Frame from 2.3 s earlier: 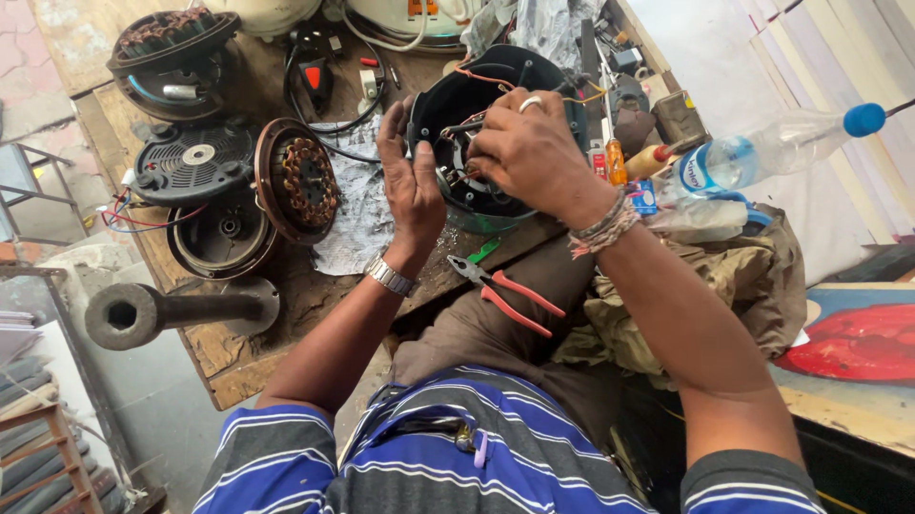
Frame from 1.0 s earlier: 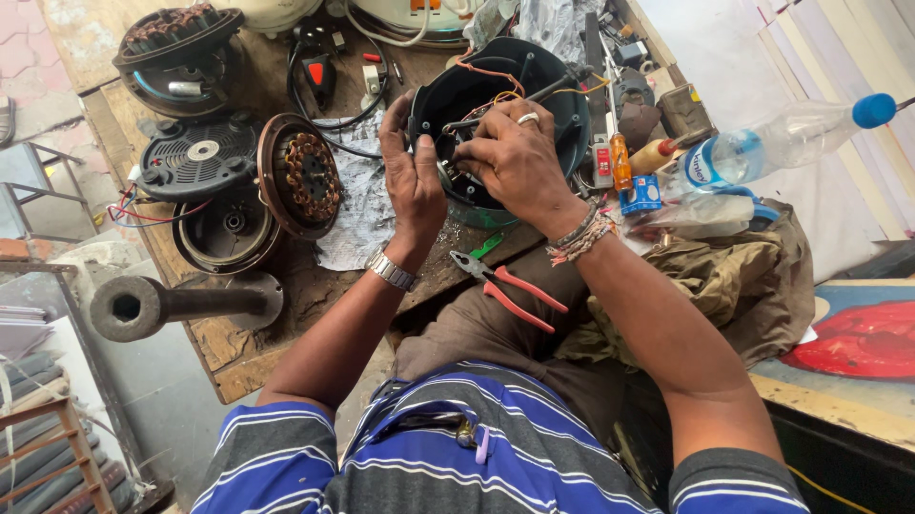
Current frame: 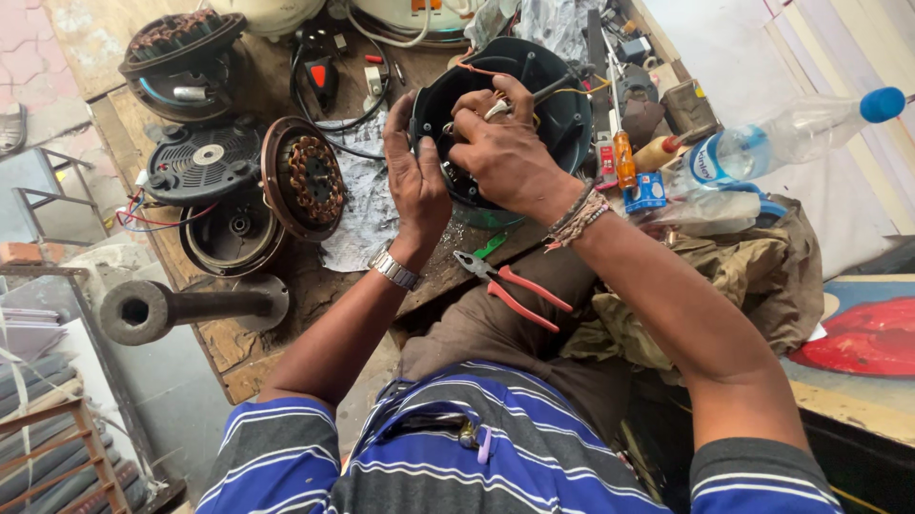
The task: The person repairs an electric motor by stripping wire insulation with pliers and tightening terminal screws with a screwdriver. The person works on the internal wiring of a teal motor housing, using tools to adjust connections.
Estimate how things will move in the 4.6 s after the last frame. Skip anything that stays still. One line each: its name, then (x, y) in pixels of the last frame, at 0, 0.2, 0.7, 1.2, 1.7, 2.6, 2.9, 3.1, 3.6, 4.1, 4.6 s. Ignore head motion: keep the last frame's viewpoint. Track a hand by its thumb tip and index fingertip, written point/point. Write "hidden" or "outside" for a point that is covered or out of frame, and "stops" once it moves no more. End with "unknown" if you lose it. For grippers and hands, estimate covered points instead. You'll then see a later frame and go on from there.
right hand: (473, 151)/(469, 166) (464, 150)/(465, 158) (522, 118)/(514, 99) (596, 102)/(596, 78) (683, 109)/(677, 97) (649, 81)/(648, 67) (693, 74)/(688, 85) (655, 92)/(637, 95) (605, 69)/(610, 45) (460, 153)/(455, 146) (460, 142)/(458, 139)

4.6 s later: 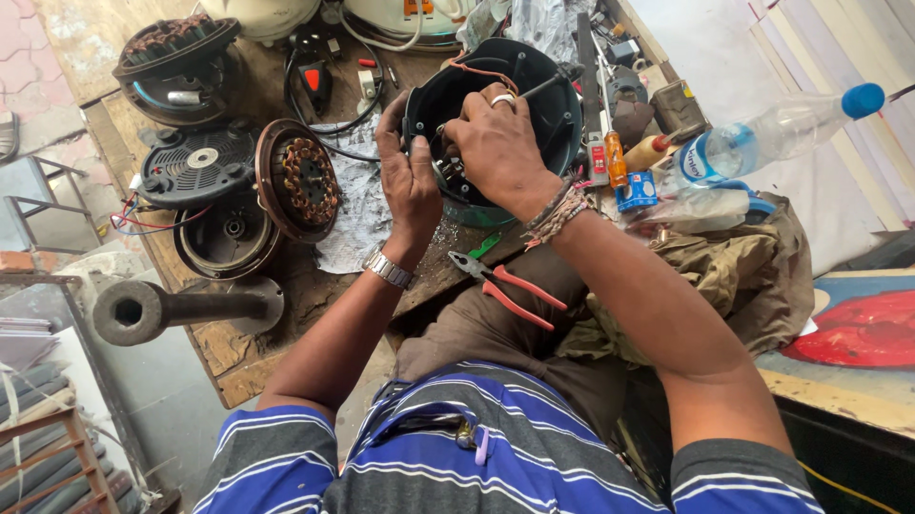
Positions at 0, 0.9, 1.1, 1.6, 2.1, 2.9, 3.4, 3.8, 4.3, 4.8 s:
left hand: (418, 141)/(399, 96) (419, 142)/(401, 96) (420, 143)/(402, 99) (421, 143)/(402, 99) (421, 142)/(404, 96) (413, 106)/(419, 64) (417, 99)/(414, 78) (430, 102)/(429, 94) (440, 91)/(436, 85) (434, 80)/(424, 85)
right hand: (456, 144)/(454, 141) (455, 149)/(451, 150) (460, 153)/(453, 155) (462, 87)/(467, 47) (611, 58)/(625, 20) (509, 289)/(514, 266) (503, 312)/(499, 300) stops

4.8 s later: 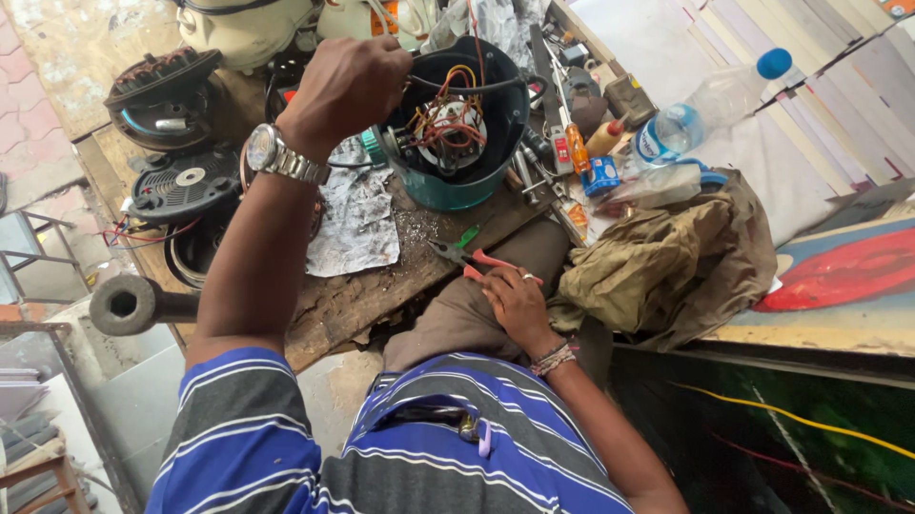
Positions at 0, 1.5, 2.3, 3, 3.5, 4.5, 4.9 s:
red-handled pliers: (480, 264) (478, 278) (542, 157) (541, 178) (541, 178) hidden hidden
small green cutter: (466, 238) (466, 238) (466, 238) (469, 230) (461, 203) stops
left hand: (396, 75)/(387, 79) (374, 51)/(378, 40) (386, 61)/(405, 52) (388, 63)/(408, 50) (375, 91)/(395, 73) (407, 181)/(407, 166) (405, 184)/(405, 164)
right hand: (484, 295)/(481, 283) (494, 322)/(489, 303) (543, 183)/(557, 173) (474, 244)/(473, 229) (466, 212)/(520, 148) (471, 176)/(473, 170) (477, 177)/(475, 170)

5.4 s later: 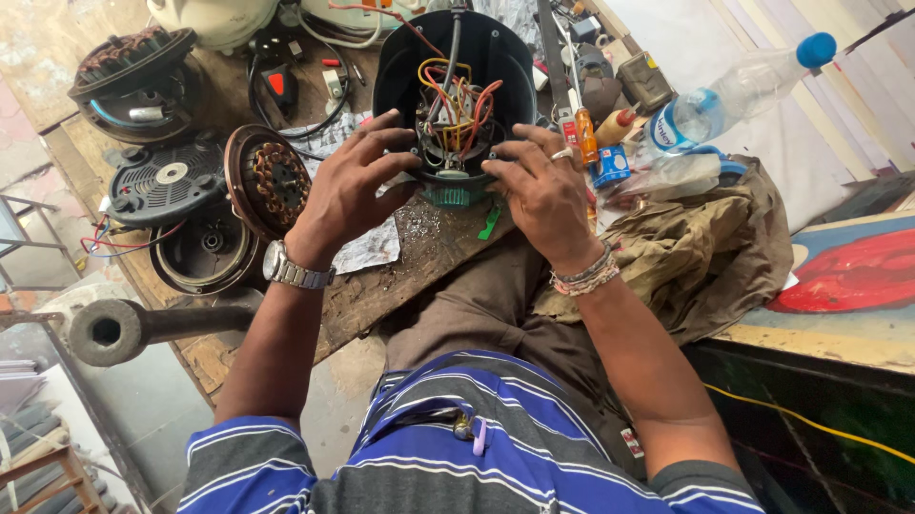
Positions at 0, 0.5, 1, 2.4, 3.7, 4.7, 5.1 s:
left hand: (414, 191)/(414, 165) (440, 184)/(430, 153) (494, 195)/(481, 160) (404, 196)/(394, 185) (453, 253)/(455, 237) (429, 218)/(426, 207) (448, 190)/(444, 182)
right hand: (501, 180)/(487, 165) (520, 150)/(513, 132) (518, 173)/(537, 137) (534, 160)/(537, 146) (483, 223)/(497, 182) (492, 133)/(506, 94) (487, 128)/(501, 112)

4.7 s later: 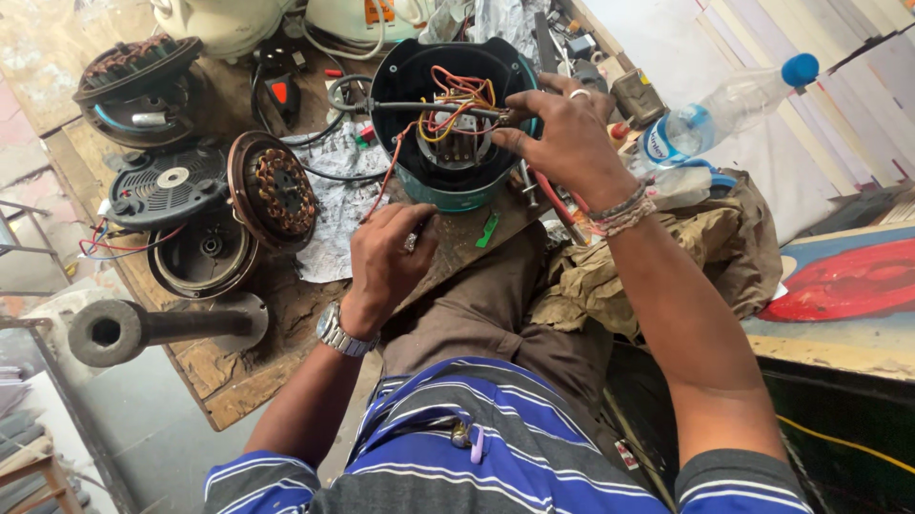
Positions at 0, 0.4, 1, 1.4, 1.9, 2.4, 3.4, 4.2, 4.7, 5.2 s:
left hand: (434, 222)/(431, 211) (453, 195)/(450, 186) (511, 184)/(496, 152) (489, 186)/(483, 141) (508, 191)/(488, 145) (509, 185)/(495, 138) (452, 193)/(443, 165) (447, 200)/(434, 158) stops
right hand: (496, 140)/(511, 102) (491, 135)/(505, 120) (497, 114)/(500, 120) (501, 117)/(510, 105) (500, 127)/(511, 86) (502, 117)/(513, 80) (490, 178)/(502, 178) (478, 171)/(495, 173) stops

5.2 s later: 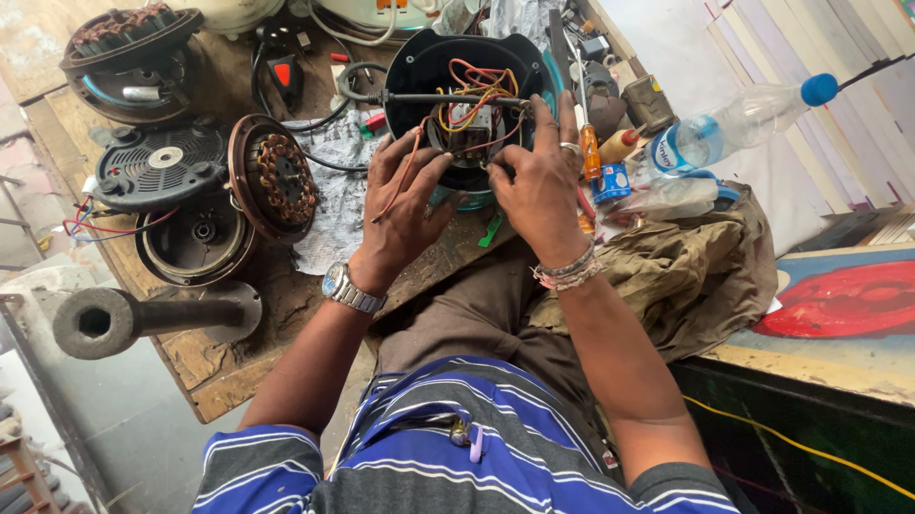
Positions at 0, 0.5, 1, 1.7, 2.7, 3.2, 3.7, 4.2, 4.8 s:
orange-handled screwdriver: (589, 138) (589, 138) (589, 138) (589, 138) (589, 138) (589, 138) (595, 133) (615, 123) (521, 107)
left hand: (456, 197)/(447, 155) (455, 199)/(445, 153) (453, 200)/(446, 153) (449, 197)/(457, 178) (453, 196)/(462, 161) (447, 197)/(458, 164) (461, 209)/(459, 168) (471, 135)/(475, 86) (461, 144)/(466, 121)
right hand: (491, 170)/(502, 170) (475, 176)/(483, 172) (469, 173)/(476, 165) (468, 167)/(481, 162) (466, 164)/(479, 159) (591, 149)/(610, 133) (581, 145)/(601, 127) (595, 41)/(619, 17) (474, 62)/(509, 5)

